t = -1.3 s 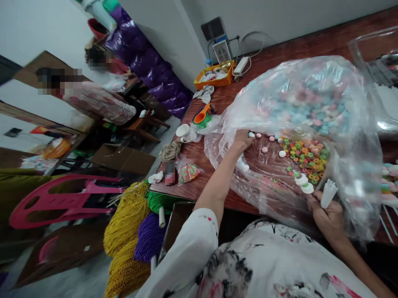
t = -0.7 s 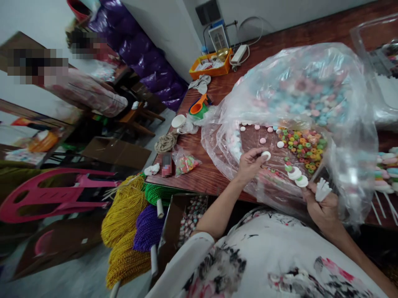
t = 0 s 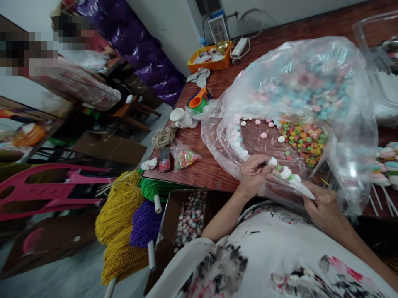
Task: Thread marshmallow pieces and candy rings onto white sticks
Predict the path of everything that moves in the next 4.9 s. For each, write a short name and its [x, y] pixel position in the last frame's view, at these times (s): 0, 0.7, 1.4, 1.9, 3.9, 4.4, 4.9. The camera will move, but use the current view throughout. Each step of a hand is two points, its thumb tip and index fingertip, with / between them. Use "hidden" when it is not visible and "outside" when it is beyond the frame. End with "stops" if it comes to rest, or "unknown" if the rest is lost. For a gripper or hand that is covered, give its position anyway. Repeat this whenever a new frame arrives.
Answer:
bundle of white sticks: [303, 189] [293, 184] [297, 182] [295, 182] [303, 172] [315, 177] hidden
marshmallow skewer with green rings: [284, 172] [275, 173] [281, 171] [281, 169] hidden hidden hidden
blue and white marshmallow: [272, 163] [264, 159] [268, 162] hidden hidden hidden hidden
left hand: [275, 166]/[272, 161] [261, 166]/[268, 164] [264, 158]/[269, 154] unknown
right hand: [306, 194]/[293, 184] [283, 187]/[280, 193] [290, 183]/[287, 188] [290, 183]/[287, 191] [296, 177]/[294, 172] [300, 176]/[300, 186] unknown

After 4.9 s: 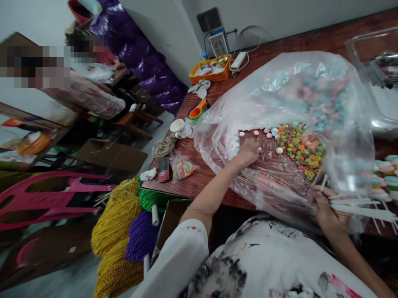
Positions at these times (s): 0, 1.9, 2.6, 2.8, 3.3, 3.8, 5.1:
bundle of white sticks: hidden [324, 200] [297, 196] [294, 199] [305, 200] [327, 192] [325, 194]
large clear plastic bag of marshmallows: [292, 123] [282, 120] [283, 123] stops
single white stick: hidden [302, 182] [283, 180] [284, 184] [286, 187] [302, 174] [304, 176]
white marshmallow: hidden hidden [272, 169] [273, 172] [276, 174] [306, 182] [308, 184]
left hand: [259, 150]/[259, 152] [246, 139]/[249, 137] [275, 175]/[271, 165] [277, 178]/[273, 170] [275, 179]/[277, 174] [287, 189]/[294, 180] [274, 170]/[282, 160]

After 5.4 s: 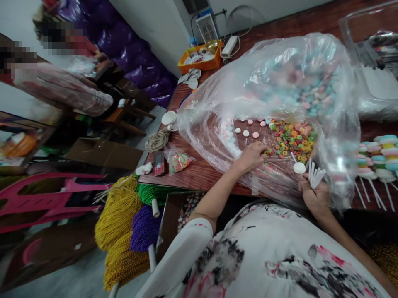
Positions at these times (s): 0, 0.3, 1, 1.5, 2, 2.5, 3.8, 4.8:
bundle of white sticks: [315, 176] [315, 176] [313, 176] [300, 180] [289, 184] [295, 186] [306, 181] [293, 184]
single white stick: [295, 161] [296, 161] [293, 161] [282, 163] [278, 167] [280, 169] [286, 165] [277, 167]
white marshmallow: [299, 168] [299, 168] [298, 168] [289, 170] [284, 172] [287, 174] [293, 172] [285, 174]
yellow-green candy ring: hidden hidden hidden [271, 153] [268, 160] [283, 172] [289, 170] [279, 171]
left hand: [265, 155]/[268, 152] [262, 154]/[264, 155] [272, 152]/[276, 152] [273, 155]/[270, 153] [269, 163]/[268, 161] [285, 175]/[285, 170] [249, 141]/[253, 140] [271, 162]/[266, 154]
right hand: [297, 178]/[296, 183] [298, 177]/[297, 183] [297, 178]/[298, 188] [293, 181]/[288, 181] [294, 188]/[283, 179] [296, 187]/[285, 182] [293, 183]/[292, 185] [293, 187]/[284, 184]

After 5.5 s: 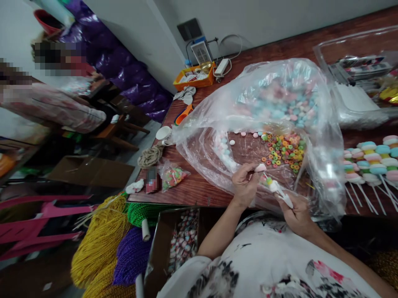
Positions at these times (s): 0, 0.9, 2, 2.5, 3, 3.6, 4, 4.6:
bundle of white sticks: [285, 198] [290, 194] [313, 181] [318, 183] [295, 192] [292, 187] [290, 187] [298, 192]
single white stick: [267, 177] [270, 178] [294, 167] [297, 166] [279, 175] [274, 175] [275, 176] [273, 178]
white marshmallow: [274, 186] [277, 184] [299, 176] [301, 177] [287, 182] [281, 181] [281, 181] [282, 186]
yellow-green candy ring: [269, 181] [272, 181] [297, 172] [299, 173] [283, 179] [278, 178] [278, 178] hidden
pink marshmallow: [261, 168] [264, 171] [295, 167] [297, 168] [279, 175] [274, 174] [275, 176] [278, 181]
orange candy ring: hidden hidden hidden hidden [267, 165] [267, 170] [271, 173] [273, 180]
left hand: [261, 172]/[260, 166] [268, 177]/[269, 166] [265, 159]/[265, 160] [272, 161]/[274, 163] [270, 170]/[264, 163] [264, 170]/[259, 156] [271, 170]/[274, 168] [277, 181]/[278, 177]
right hand: [281, 199]/[273, 199] [282, 195]/[277, 198] [299, 184]/[297, 189] [300, 184]/[300, 193] [293, 193]/[288, 196] [283, 190]/[282, 197] [283, 189]/[282, 196] [285, 194]/[288, 203]

